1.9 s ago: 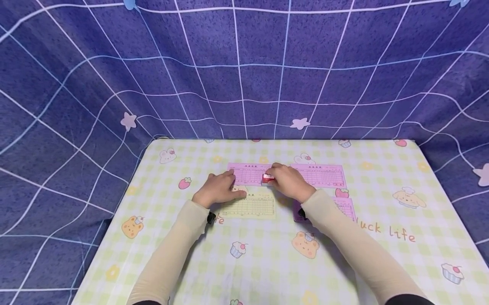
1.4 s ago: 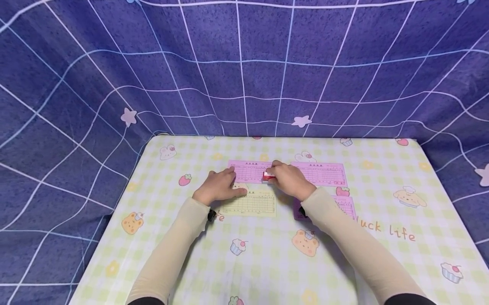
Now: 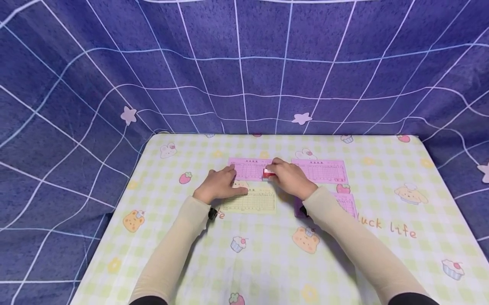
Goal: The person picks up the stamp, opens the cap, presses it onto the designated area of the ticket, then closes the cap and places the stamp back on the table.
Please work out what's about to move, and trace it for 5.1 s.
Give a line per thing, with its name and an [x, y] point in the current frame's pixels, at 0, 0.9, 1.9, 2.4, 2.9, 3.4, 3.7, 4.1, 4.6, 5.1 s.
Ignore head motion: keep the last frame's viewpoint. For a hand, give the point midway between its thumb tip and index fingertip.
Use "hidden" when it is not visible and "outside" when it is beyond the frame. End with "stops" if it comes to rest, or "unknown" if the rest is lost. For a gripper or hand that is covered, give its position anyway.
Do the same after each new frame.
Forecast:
red stamp with white label: [269, 173] [267, 170] [278, 170] [279, 174] [276, 181] [271, 194] [269, 201] [267, 205] stops
left hand: [236, 185] [235, 187] [236, 185] [231, 195] [230, 214] stops
right hand: [262, 174] [259, 169] [268, 169] [270, 174] [268, 181] [263, 195] [261, 202] [260, 206] stops

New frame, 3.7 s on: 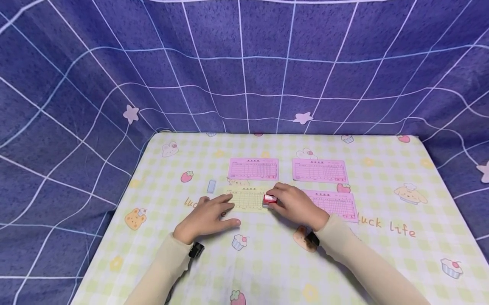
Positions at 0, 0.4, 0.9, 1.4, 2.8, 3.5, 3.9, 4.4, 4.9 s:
left hand: [232, 214] [232, 213] [232, 214] [232, 214] [233, 215] [233, 214] [233, 213] [229, 206] [208, 186]

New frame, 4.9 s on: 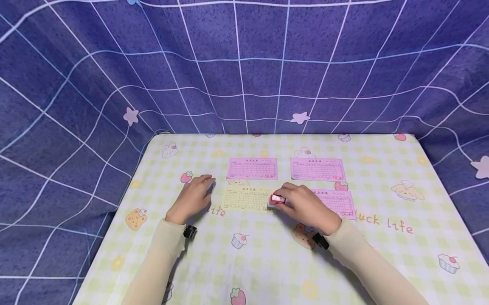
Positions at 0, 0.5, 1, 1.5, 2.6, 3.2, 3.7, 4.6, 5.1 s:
red stamp with white label: [277, 200] [279, 201] [280, 200] [278, 200] [272, 189] [274, 190] [275, 191] [279, 191] [282, 192]
pale blue translucent stamp cap: [212, 186] [212, 187] [212, 188] [215, 192] [249, 191] [258, 192] [262, 193] [267, 194] [270, 194]
left hand: [207, 186] [208, 187] [208, 188] [212, 190] [245, 191] [253, 191] [255, 194] [261, 195] [261, 193]
right hand: [269, 202] [271, 202] [271, 201] [270, 202] [264, 194] [266, 194] [268, 194] [271, 195] [273, 195]

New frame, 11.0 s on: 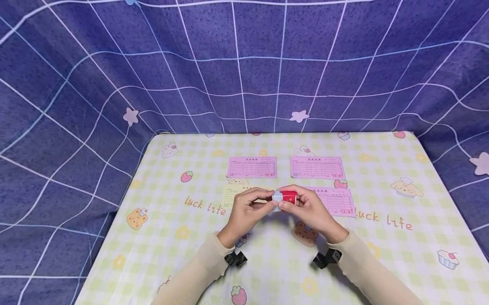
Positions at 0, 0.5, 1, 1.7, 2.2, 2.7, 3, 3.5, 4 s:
red stamp with white label: [289, 197] [288, 196] [288, 198] [289, 197] [290, 197] [297, 196] [345, 183] [368, 183] [365, 186]
pale blue translucent stamp cap: [277, 197] [276, 197] [277, 199] [278, 197] [277, 197] [286, 198] [332, 186] [356, 185] [356, 192]
left hand: [271, 199] [270, 200] [271, 202] [272, 200] [272, 199] [270, 194] [253, 186] [228, 180] [223, 177]
right hand: [273, 199] [274, 199] [273, 201] [275, 199] [274, 198] [286, 196] [330, 183] [357, 180] [353, 185]

